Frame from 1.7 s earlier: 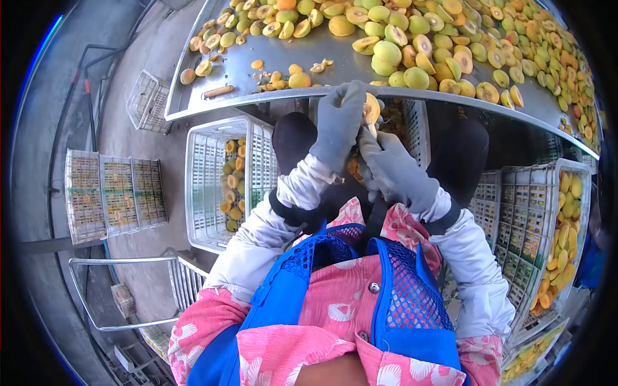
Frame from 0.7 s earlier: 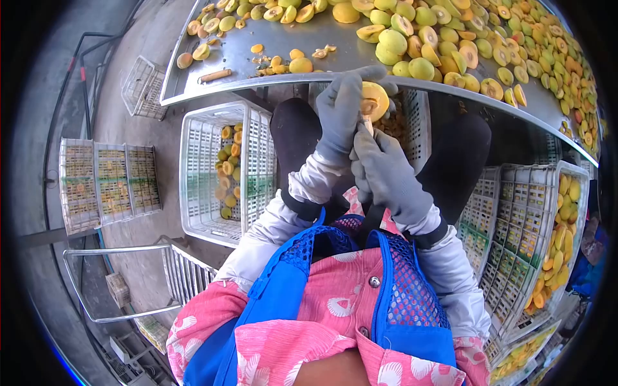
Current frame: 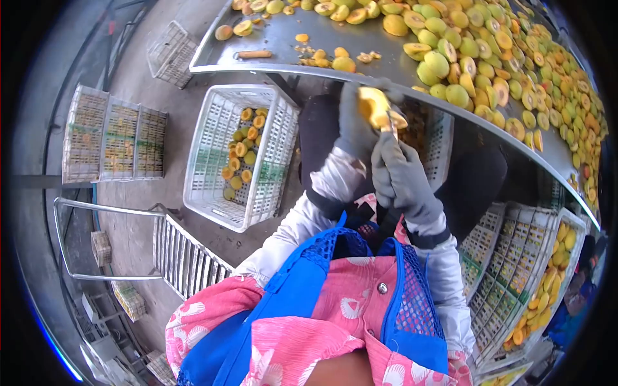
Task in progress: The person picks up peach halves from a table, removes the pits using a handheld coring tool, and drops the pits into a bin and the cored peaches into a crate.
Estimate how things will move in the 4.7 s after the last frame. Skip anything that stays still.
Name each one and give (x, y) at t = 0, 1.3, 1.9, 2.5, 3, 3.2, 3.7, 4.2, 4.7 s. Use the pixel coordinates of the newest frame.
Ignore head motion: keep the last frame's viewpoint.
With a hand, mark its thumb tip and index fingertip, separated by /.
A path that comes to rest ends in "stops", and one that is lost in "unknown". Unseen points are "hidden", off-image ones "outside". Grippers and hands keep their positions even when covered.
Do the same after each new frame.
wooden-handled coring tool: (392, 129) (435, 128) (453, 143) (435, 119) (428, 121) (427, 116) (428, 112) (420, 103) (413, 115)
yellow-green peach half: (436, 65) (436, 65) (443, 63) (431, 99) (418, 99) (416, 95) (421, 88) (413, 82) (414, 97)
left hand: (353, 83)/(385, 85) (404, 114)/(406, 116) (445, 74)/(447, 52) (419, 73)/(432, 85) (409, 70)/(428, 82) (409, 68)/(427, 80) (410, 61)/(426, 68) (415, 61)/(421, 71) (416, 71)/(421, 87)
right hand: (386, 135)/(380, 162) (445, 120)/(437, 152) (460, 136)/(437, 149) (427, 128)/(427, 132) (422, 128)/(409, 136) (416, 125)/(405, 128) (418, 118)/(414, 116) (412, 110)/(396, 123) (407, 109)/(396, 140)

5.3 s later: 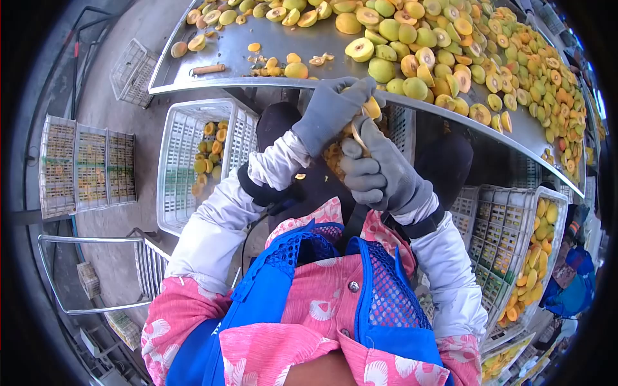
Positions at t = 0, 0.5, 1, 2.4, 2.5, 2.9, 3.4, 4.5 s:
wooden-handled coring tool: (358, 130) (356, 130) (352, 147) (398, 120) (395, 112) (379, 95) (356, 113) (360, 124)
yellow-green peach half: (369, 108) (369, 112) (299, 118) hidden hidden hidden hidden hidden
yellow-green peach half: (359, 49) (359, 49) (359, 49) (363, 48) (361, 55) (369, 80) (352, 90) (357, 99)
left hand: (370, 85)/(377, 97) (377, 93)/(386, 107) (281, 94)/(316, 94) (373, 57)/(358, 40) (370, 53)/(350, 40) (359, 59)/(375, 54) (322, 67)/(351, 64) (355, 69)/(365, 80)
right hand: (367, 115)/(359, 152) (369, 119)/(368, 152) (355, 133)/(349, 165) (389, 124)/(387, 133) (386, 115)/(383, 125) (366, 108)/(368, 114) (341, 126)/(355, 124) (348, 123)/(345, 164)

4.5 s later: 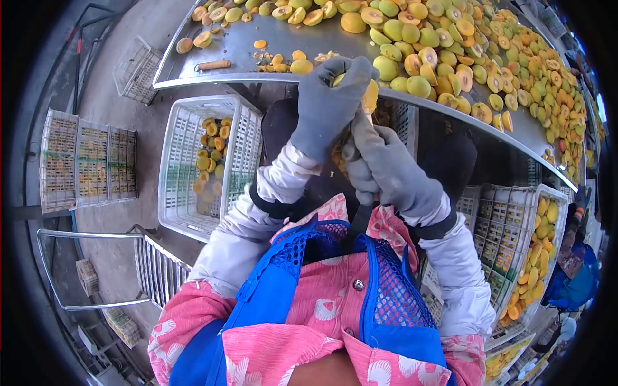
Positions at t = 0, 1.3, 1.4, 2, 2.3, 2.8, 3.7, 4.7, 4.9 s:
wooden-handled coring tool: (367, 116) (372, 121) (368, 121) (367, 122) (370, 126) (351, 138) (386, 117) (365, 118) (356, 125)
yellow-green peach half: (363, 94) (384, 99) (385, 104) (379, 113) (380, 115) (358, 117) hidden hidden hidden
yellow-green peach half: (391, 52) (391, 52) (391, 52) (391, 52) (391, 52) (391, 52) hidden (353, 102) (351, 105)
left hand: (363, 63)/(371, 75) (392, 71)/(398, 88) (393, 71)/(399, 91) (385, 81)/(396, 99) (379, 83)/(395, 102) (335, 87)/(367, 98) (402, 59)/(406, 40) (343, 85)/(353, 81) (327, 74)/(350, 91)
right hand: (355, 115)/(353, 155) (373, 113)/(364, 148) (374, 112)/(369, 147) (369, 120)/(365, 156) (369, 124)/(365, 159) (356, 135)/(350, 170) (387, 116)/(372, 138) (353, 130)/(350, 135) (343, 133)/(345, 137)

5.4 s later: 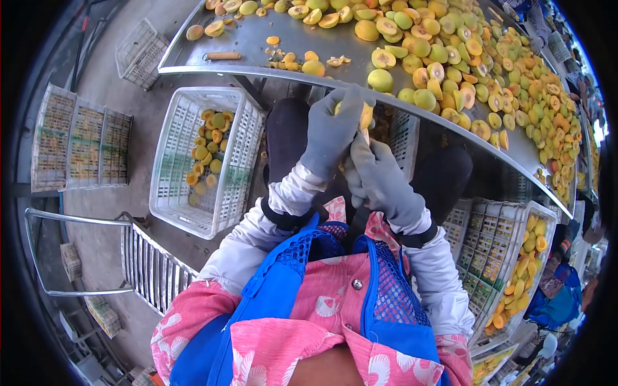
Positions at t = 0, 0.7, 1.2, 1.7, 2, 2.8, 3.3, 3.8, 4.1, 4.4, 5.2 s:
wooden-handled coring tool: (365, 136) (364, 147) (366, 136) (366, 143) (396, 137) (393, 111) (413, 114) (384, 122) (380, 124) (393, 123) (373, 115)
yellow-green peach half: (361, 115) (372, 129) (370, 120) hidden hidden hidden hidden hidden hidden hidden hidden
yellow-green peach half: (380, 80) (380, 80) (380, 80) (380, 80) (387, 80) (388, 95) (368, 95) (375, 103) (371, 100) (387, 97) (375, 99)
left hand: (352, 87)/(371, 101) (372, 105)/(377, 123) (374, 94)/(382, 110) (361, 89)/(356, 66) (395, 87)/(392, 67) (386, 80)/(391, 79) (373, 91)/(375, 78) (375, 81)/(383, 82) (373, 77)/(386, 84) (377, 68)/(394, 74) (367, 66)/(380, 63)
right hand: (354, 132)/(348, 159) (367, 134)/(364, 167) (369, 129)/(364, 161) (376, 127)/(372, 156) (402, 127)/(389, 149) (387, 114)/(373, 131) (402, 115)/(380, 128) (375, 123)/(360, 138) (367, 125)/(357, 130) (380, 124)/(372, 122) (375, 112)/(363, 152)

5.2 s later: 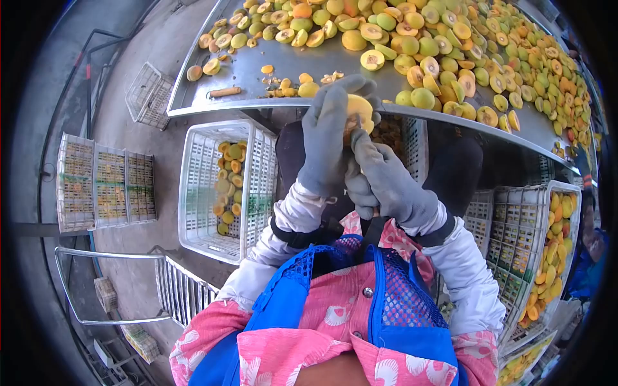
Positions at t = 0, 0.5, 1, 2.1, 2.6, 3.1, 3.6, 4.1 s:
wooden-handled coring tool: (356, 132) (363, 140) (366, 149) (379, 150) (379, 151) (376, 146) (372, 161) (348, 160)
yellow-green peach half: (357, 115) (364, 122) (367, 128) (379, 120) (382, 125) (380, 126) (380, 130) (342, 129)
left hand: (339, 86)/(355, 77) (357, 97)/(374, 104) (359, 101)/(375, 108) (383, 99)/(398, 105) (363, 95)/(399, 107) (377, 102)/(392, 109) (382, 110)/(399, 113) (322, 114)/(354, 112)
right hand: (358, 129)/(354, 170) (364, 136)/(362, 171) (368, 141)/(367, 178) (382, 133)/(380, 172) (383, 136)/(387, 179) (377, 140)/(376, 178) (377, 142)/(379, 181) (356, 149)/(356, 187)

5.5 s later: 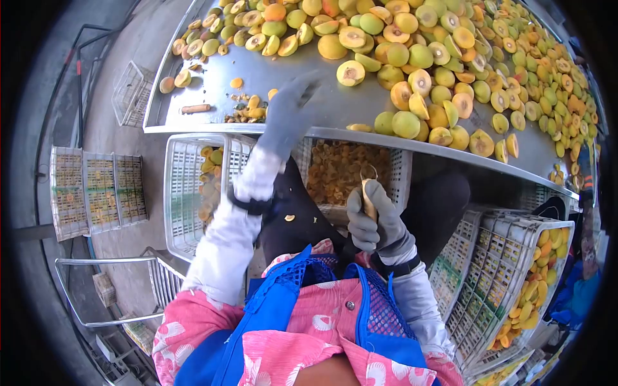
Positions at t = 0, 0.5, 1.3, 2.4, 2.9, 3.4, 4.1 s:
wooden-handled coring tool: (368, 196) (397, 188) (347, 214) (320, 215) (314, 222) (333, 212) (304, 214)
yellow-green peach half: (351, 73) (364, 131) (319, 198) (299, 194) (325, 205) (283, 190) (305, 199)
left hand: (331, 98)/(325, 75) (373, 138)/(371, 112) (301, 178)/(313, 137) (303, 170)/(317, 164) (331, 170)/(344, 192) (295, 181)/(294, 163) (278, 162)/(318, 172)
right hand: (375, 184)/(357, 210) (401, 166)/(380, 177) (332, 226)/(337, 224) (302, 218)/(302, 227) (316, 220)/(312, 254) (338, 210)/(330, 241) (298, 221)/(303, 246)

